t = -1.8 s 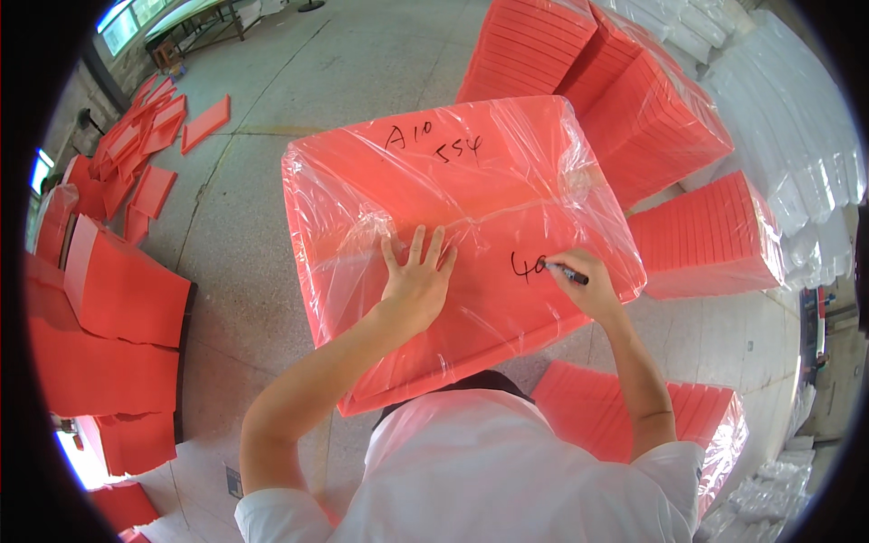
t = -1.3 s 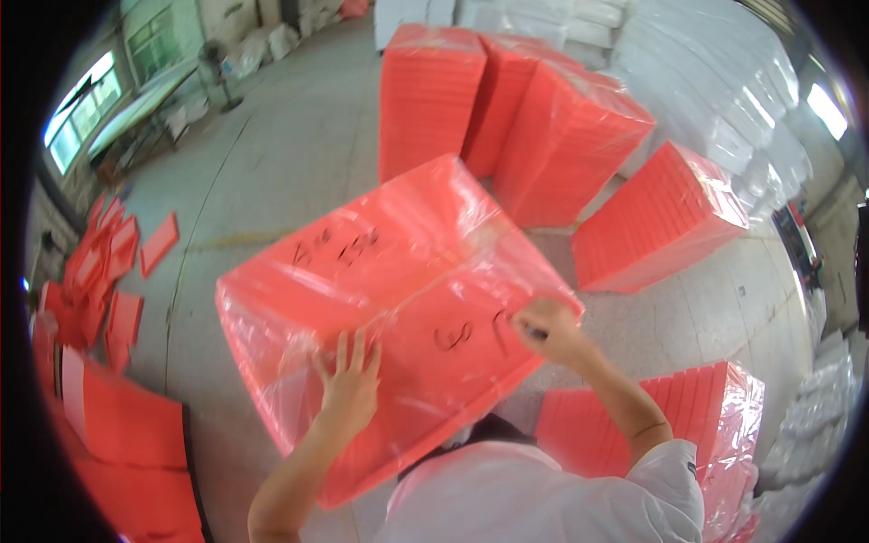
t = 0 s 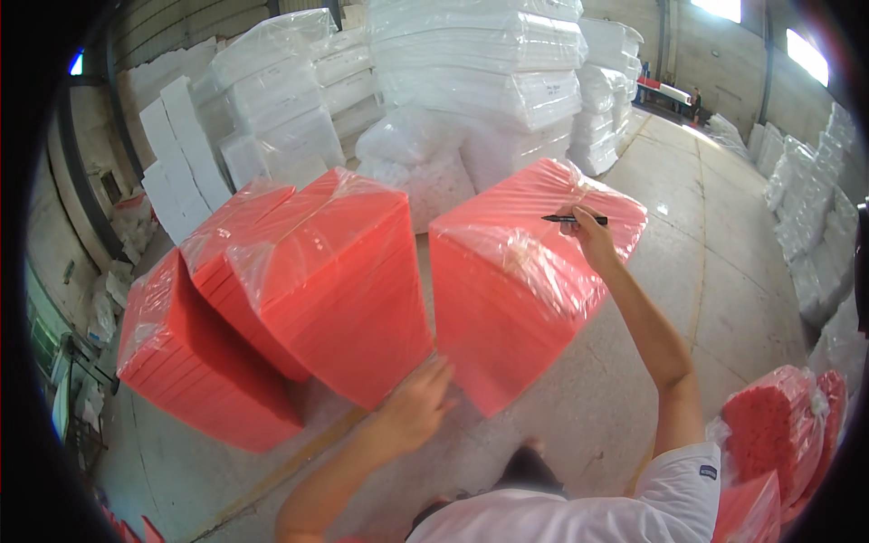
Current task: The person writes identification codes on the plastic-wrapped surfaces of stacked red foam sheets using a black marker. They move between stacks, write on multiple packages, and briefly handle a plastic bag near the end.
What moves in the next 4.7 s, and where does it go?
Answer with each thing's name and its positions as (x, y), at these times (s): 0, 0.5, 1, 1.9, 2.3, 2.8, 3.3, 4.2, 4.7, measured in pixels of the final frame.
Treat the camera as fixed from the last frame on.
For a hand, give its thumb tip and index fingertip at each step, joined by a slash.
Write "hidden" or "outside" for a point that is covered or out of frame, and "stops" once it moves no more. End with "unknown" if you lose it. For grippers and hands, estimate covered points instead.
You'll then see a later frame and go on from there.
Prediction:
black marker: (574, 219) (543, 204) (503, 197) (512, 201) (513, 195) (524, 193) (528, 183) (551, 190) (609, 235)
left hand: (451, 402)/(450, 366) (534, 283)/(523, 267) (536, 277)/(526, 264) stops
right hand: (575, 212)/(559, 217) (544, 194)/(537, 201) (498, 198)/(494, 199) (506, 202)/(505, 204) (508, 194)/(507, 196) (518, 193)/(517, 194) (521, 183)/(520, 185) (544, 192)/(544, 196) (603, 236)/(601, 237)

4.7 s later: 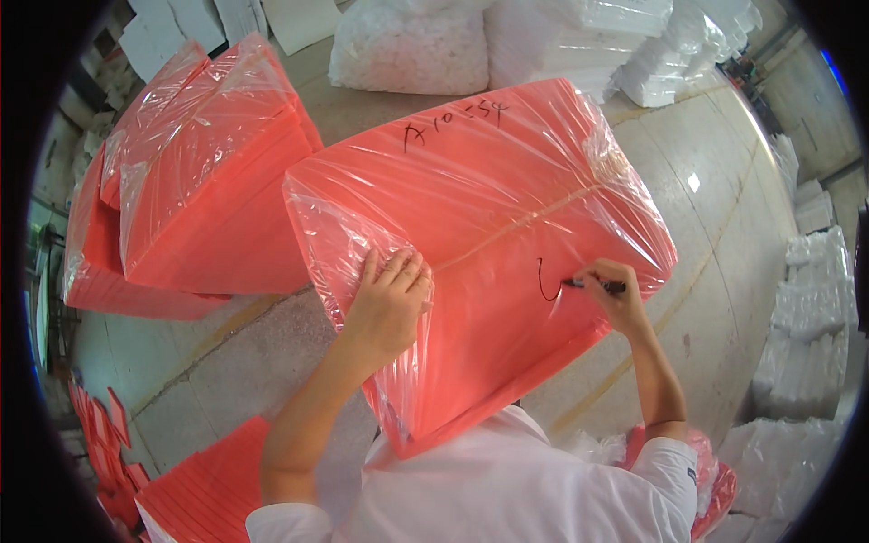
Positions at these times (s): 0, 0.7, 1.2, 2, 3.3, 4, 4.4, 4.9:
black marker: (595, 285) (605, 284) (642, 300) (506, 121) (181, 101) (189, 107) (199, 96) (205, 83)
left hand: (427, 304)/(427, 270) (426, 296)/(424, 263) (429, 298)/(428, 268) (376, 310)/(383, 273) (163, 218)/(156, 204) (164, 227)/(157, 216) stops
right hand: (585, 281)/(581, 278) (599, 279)/(595, 275) (629, 285)/(629, 283) (495, 110)/(494, 112) (176, 103)/(177, 105) (184, 109)/(186, 112) (193, 97)/(195, 98) (199, 88)/(201, 90)

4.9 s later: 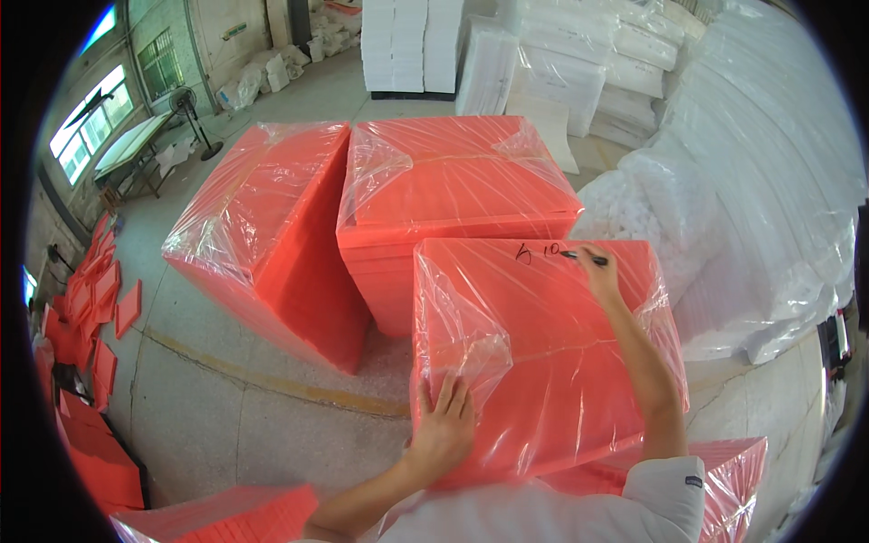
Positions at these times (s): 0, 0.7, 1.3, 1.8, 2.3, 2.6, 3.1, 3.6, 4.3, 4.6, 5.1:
black marker: (585, 257) (587, 289) (608, 281) (617, 288) (612, 411) (619, 411) (639, 409) (665, 425) (473, 174) (455, 128) (433, 129)
right hand: (576, 254)/(572, 255) (583, 281)/(580, 282) (599, 278)/(596, 280) (612, 283)/(606, 286) (608, 407)/(605, 402) (614, 407)/(611, 402) (634, 400)/(631, 398) (670, 414)/(667, 415) (468, 160)/(465, 170) (450, 119)/(447, 125) (427, 127)/(427, 130)

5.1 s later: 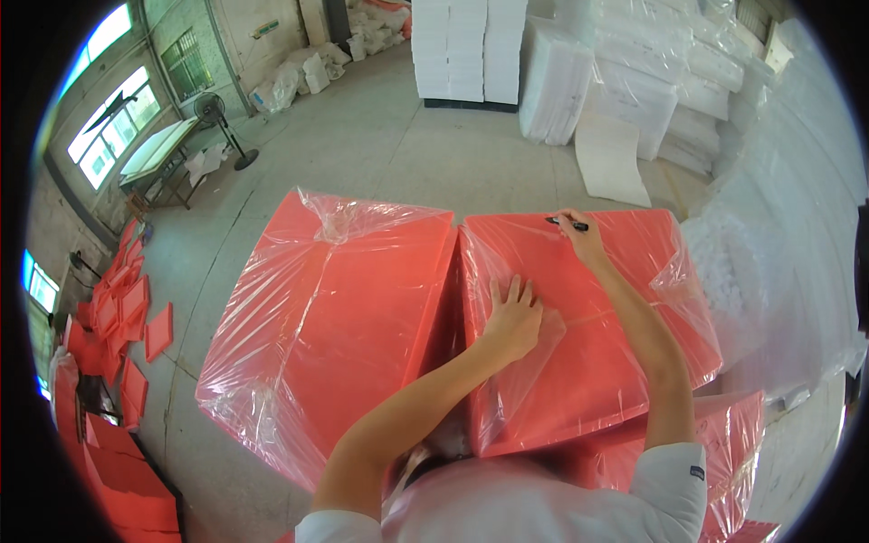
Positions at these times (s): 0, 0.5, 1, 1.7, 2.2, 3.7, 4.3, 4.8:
black marker: (568, 223) (567, 231) (582, 228) (611, 230) (619, 228) (647, 378) (675, 383) (699, 321)
left hand: (532, 325)/(534, 299) (530, 323)/(533, 296) (534, 326)/(535, 300) (533, 325)/(532, 300) (533, 324)/(532, 300) (534, 322)/(527, 297) (538, 323)/(531, 297) (423, 361)/(409, 328)
right hand: (560, 220)/(557, 222) (558, 227)/(555, 228) (577, 223)/(575, 225) (605, 224)/(604, 226) (615, 225)/(614, 226) (639, 373)/(637, 374) (669, 373)/(667, 378) (680, 315)/(679, 323)

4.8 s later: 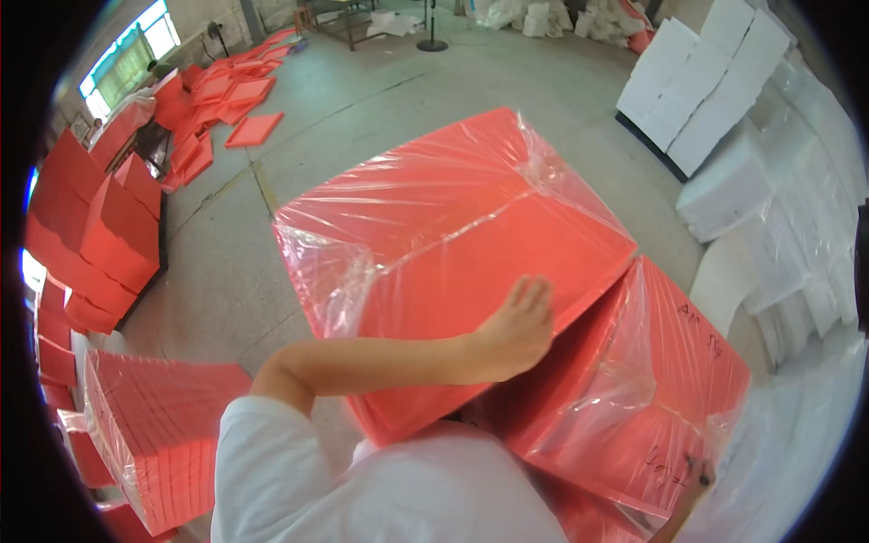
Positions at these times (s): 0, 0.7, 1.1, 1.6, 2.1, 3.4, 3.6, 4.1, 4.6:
black marker: (705, 476) (409, 166) (420, 177) (432, 162) (476, 150) (488, 162) (488, 157) (563, 255) (569, 274)
left hand: (537, 347)/(547, 311) (412, 266)/(411, 235) (412, 268)/(410, 237) (414, 266)/(411, 239) (418, 265)/(412, 238) (418, 268)/(413, 237) (415, 266)/(410, 236) (446, 291)/(465, 261) (442, 319)/(460, 306)
right hand: (699, 461)/(693, 466) (398, 164)/(399, 166) (408, 176)/(410, 179) (422, 157)/(421, 162) (469, 143)/(465, 148) (479, 160)/(478, 165) (478, 153)/(479, 159) (551, 244)/(546, 252) (558, 272)/(557, 273)

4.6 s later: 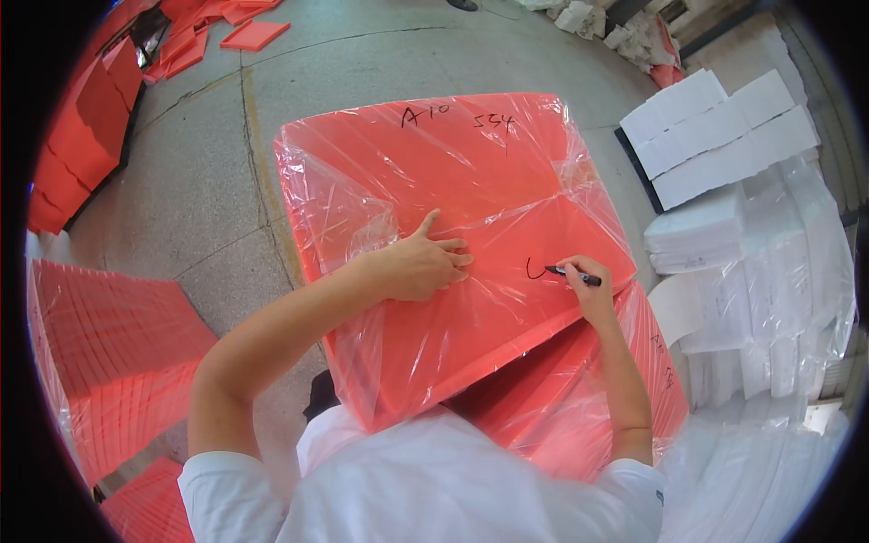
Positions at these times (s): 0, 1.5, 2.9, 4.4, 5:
black marker: (573, 274) (620, 263) hidden hidden hidden
left hand: (440, 288)/(459, 279) (472, 267)/(461, 257) (54, 179)/(56, 175) unknown
right hand: (564, 270)/(561, 270) (632, 265)/(619, 257) unknown

